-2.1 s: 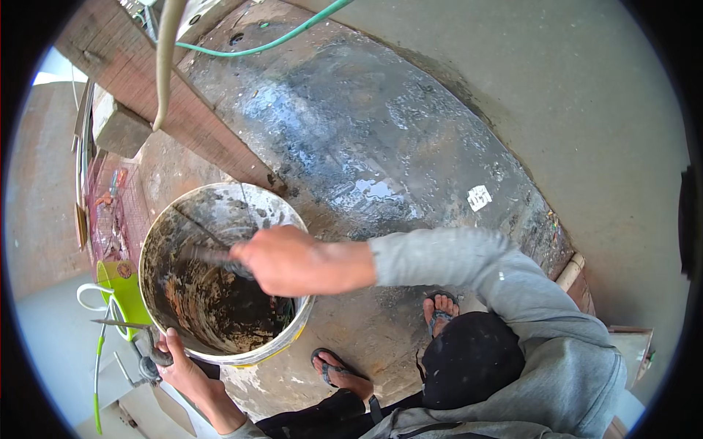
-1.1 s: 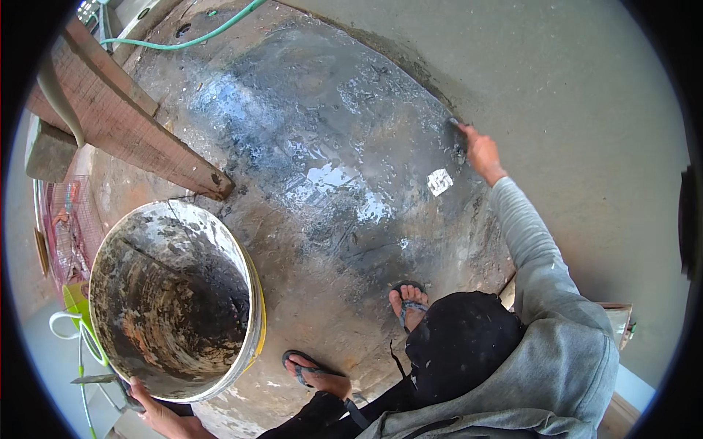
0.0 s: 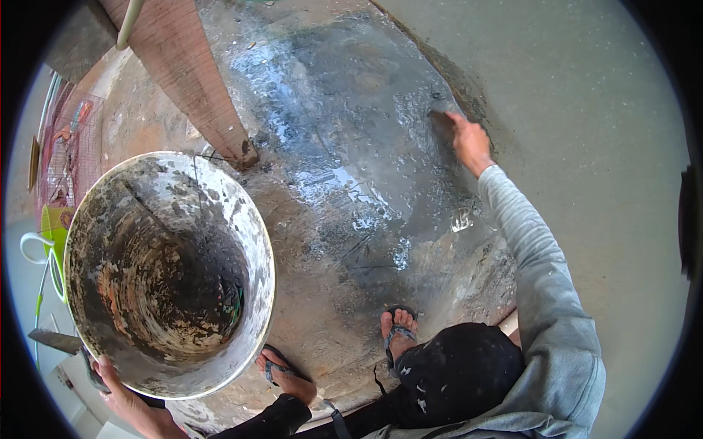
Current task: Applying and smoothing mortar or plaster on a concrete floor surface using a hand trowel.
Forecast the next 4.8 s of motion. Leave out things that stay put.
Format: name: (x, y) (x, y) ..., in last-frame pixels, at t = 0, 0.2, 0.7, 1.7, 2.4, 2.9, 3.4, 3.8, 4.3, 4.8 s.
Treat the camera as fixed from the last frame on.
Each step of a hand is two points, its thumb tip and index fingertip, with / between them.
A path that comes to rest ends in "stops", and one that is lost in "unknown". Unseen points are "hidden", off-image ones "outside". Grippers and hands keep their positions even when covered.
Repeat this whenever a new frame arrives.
white mortar-stained bucket: (170, 275) (166, 269) (170, 268) (164, 269) (167, 266) (151, 274) (152, 282) (151, 285) (158, 286) (150, 297)
red plastic scraper: (443, 125) (453, 71) (480, 165) (409, 128) (147, 282) (434, 58) (415, 99) (426, 112) (317, 91) (471, 151)
metal hand trowel: (66, 345) (63, 342) (64, 338) (57, 340) (59, 346) (60, 355) (64, 360) (68, 364) (67, 360) (74, 371)
small white square scrap: (461, 222) (461, 222) (461, 222) (381, 158) hidden hidden hidden hidden hidden hidden
left hand: (95, 359)/(100, 348) (95, 354)/(103, 341) (95, 351)/(103, 338) (93, 354)/(95, 346) (95, 358)/(98, 350) (90, 363)/(96, 350) (94, 372)/(99, 360) (95, 373)/(102, 358) (98, 373)/(100, 357) (99, 380)/(105, 366)
right hand: (462, 125)/(449, 108) (465, 80)/(456, 63) (499, 158)/(502, 144) (408, 121)/(404, 110) (177, 289)/(151, 280) (448, 67)/(444, 55) (435, 92)/(431, 75) (452, 111)/(438, 93) (325, 93)/(315, 95) (490, 149)/(492, 136)

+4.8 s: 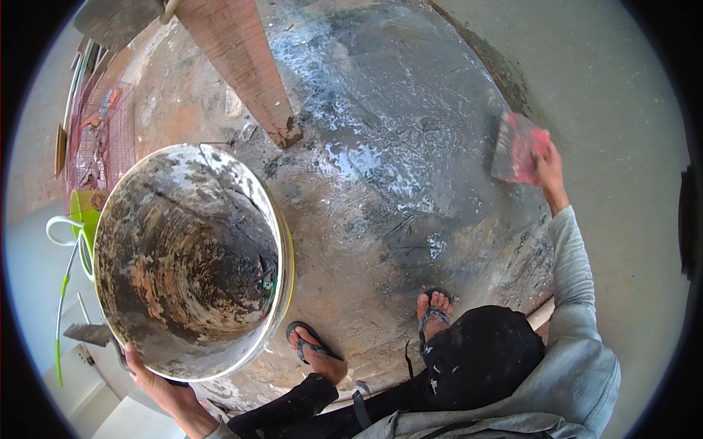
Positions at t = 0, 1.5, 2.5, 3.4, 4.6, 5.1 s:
white mortar-stained bucket: (193, 263) (208, 266) (185, 279) (191, 273) stops
red plastic scraper: (518, 149) (146, 256) (380, 138) (371, 252) (484, 120) (515, 114)
metal hand trowel: (96, 335) (91, 339) (111, 355) (103, 354) stops
left hand: (124, 346)/(132, 332) (137, 347)/(129, 335) (135, 362)/(140, 347) stops
right hand: (535, 149)/(538, 136) (183, 266)/(171, 247) (395, 142)/(378, 147) (378, 277)/(370, 266) (497, 134)/(498, 132) (511, 137)/(506, 131)

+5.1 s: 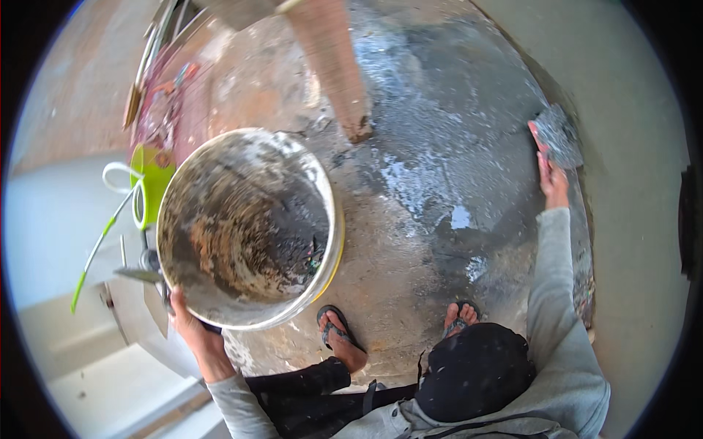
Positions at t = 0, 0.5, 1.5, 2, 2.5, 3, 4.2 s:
white mortar-stained bucket: (249, 229) (275, 228) (161, 241) (137, 208) (101, 208) (91, 202) (118, 137)
red plastic scraper: (555, 137) (387, 185) (129, 122) (274, 77) (178, 42) (80, 88) (114, 196)
metal hand trowel: (146, 277) (152, 295) (76, 259) (90, 218) (62, 225) (52, 224) (42, 132)
left hand: (175, 288)/(180, 280) (166, 287)/(158, 279) (82, 267)/(85, 261) (94, 227)/(90, 227) (65, 223)/(63, 227) (56, 218)/(55, 222) (45, 144)/(45, 146)
right hand: (550, 160)/(546, 154) (425, 225)/(424, 202) (127, 109)/(136, 107) (277, 63)/(287, 69) (179, 30)/(182, 30) (84, 81)/(88, 79) (98, 226)/(109, 221)

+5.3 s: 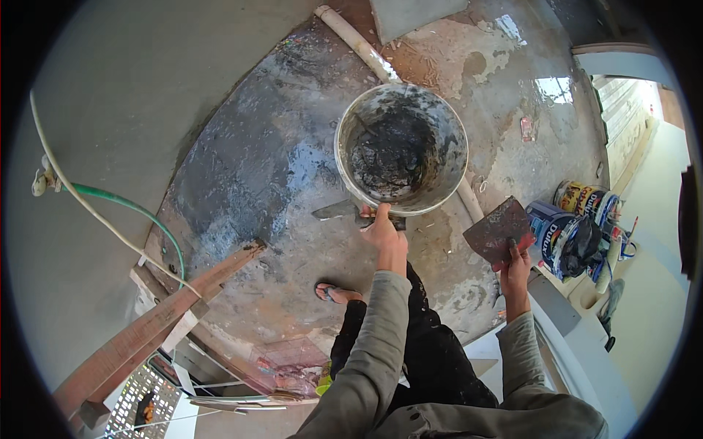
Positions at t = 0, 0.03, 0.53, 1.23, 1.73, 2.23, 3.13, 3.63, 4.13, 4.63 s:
white mortar-stained bucket: (401, 149) (404, 152) (368, 175) (370, 156) (374, 163) stops
red plastic scraper: (500, 233) (501, 234) (532, 235) (446, 24) (414, 45) (400, 51) (419, 74) (430, 76) (444, 74) (427, 89)
metal hand trowel: (343, 210) (346, 209) (292, 210) (421, 158) (464, 120) (455, 131) (463, 138) (469, 135) (460, 149) (466, 143)
left hand: (382, 207)/(364, 210) (385, 207)/(367, 209) (327, 208)/(314, 208) (432, 155)/(424, 156) (482, 129)/(478, 130) (473, 140)/(469, 142) (480, 149)/(476, 152) (482, 153)/(478, 154) (476, 162)/(473, 163) (483, 153)/(479, 155)
right hand: (510, 244)/(510, 237) (512, 245)/(511, 239) (547, 247)/(547, 239) (459, 29)/(449, 26) (425, 42)/(414, 41) (412, 50)/(402, 49) (423, 69)/(417, 68) (431, 75)/(424, 72) (448, 71)/(446, 68) (429, 88)/(426, 86)

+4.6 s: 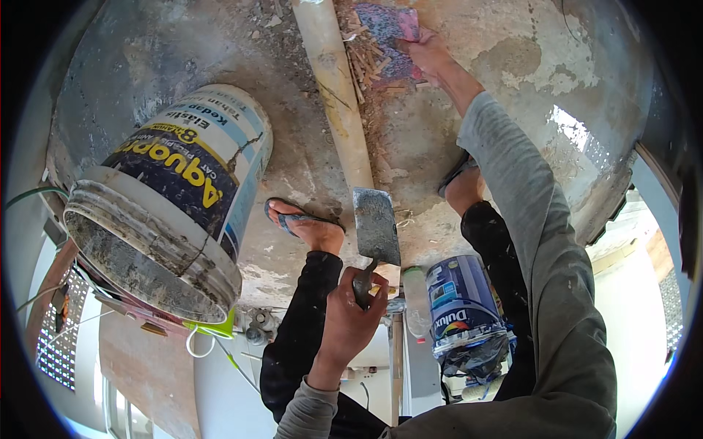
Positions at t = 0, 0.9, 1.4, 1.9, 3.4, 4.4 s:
red plastic scraper: (389, 43) (68, 381) outside (395, 79) (428, 112) outside
metal hand trowel: (376, 234) (403, 258) (394, 265) (384, 260) (385, 257) (405, 268)
left hand: (387, 287)/(378, 283) (404, 320)/(402, 304) (395, 310)/(389, 301) (389, 304)/(379, 303) (393, 305)/(384, 301) (405, 310)/(395, 302)
right hand: (394, 43)/(392, 36) (116, 396)/(81, 381) outside (404, 96)/(384, 87) (435, 113)/(430, 97) outside

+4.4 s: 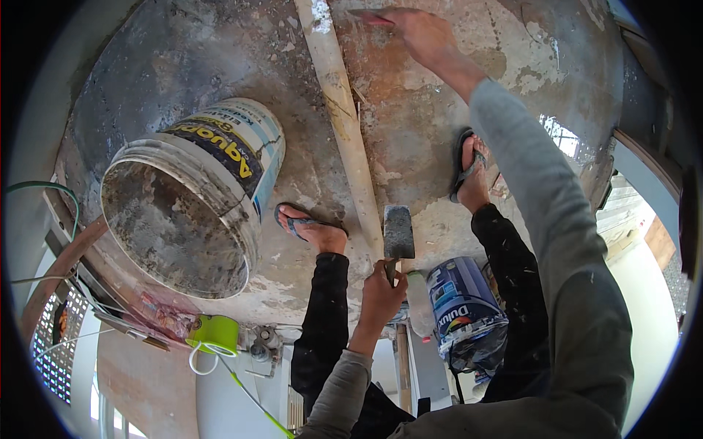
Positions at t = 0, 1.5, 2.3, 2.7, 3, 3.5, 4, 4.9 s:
red plastic scraper: (371, 18) (404, 118) (377, 112) (389, 114) (397, 122) (138, 316) (164, 337) (126, 354)
metal hand trowel: (398, 238) (393, 226) (381, 220) (387, 214) (361, 241) (235, 395) (120, 341) (123, 362)
left hand: (403, 276)/(392, 271) (400, 266)/(391, 263) (389, 260)/(382, 259) (400, 254)/(392, 255) (380, 278)/(371, 277) (260, 429)/(266, 419) (147, 369)/(153, 359) (157, 398)/(144, 382)
right hand: (392, 25)/(380, 16) (411, 116)/(408, 107) (387, 111)/(385, 98) (399, 110)/(393, 101) (414, 126)/(404, 109) (162, 334)/(135, 307) (183, 355)/(156, 335) (134, 379)/(114, 358)

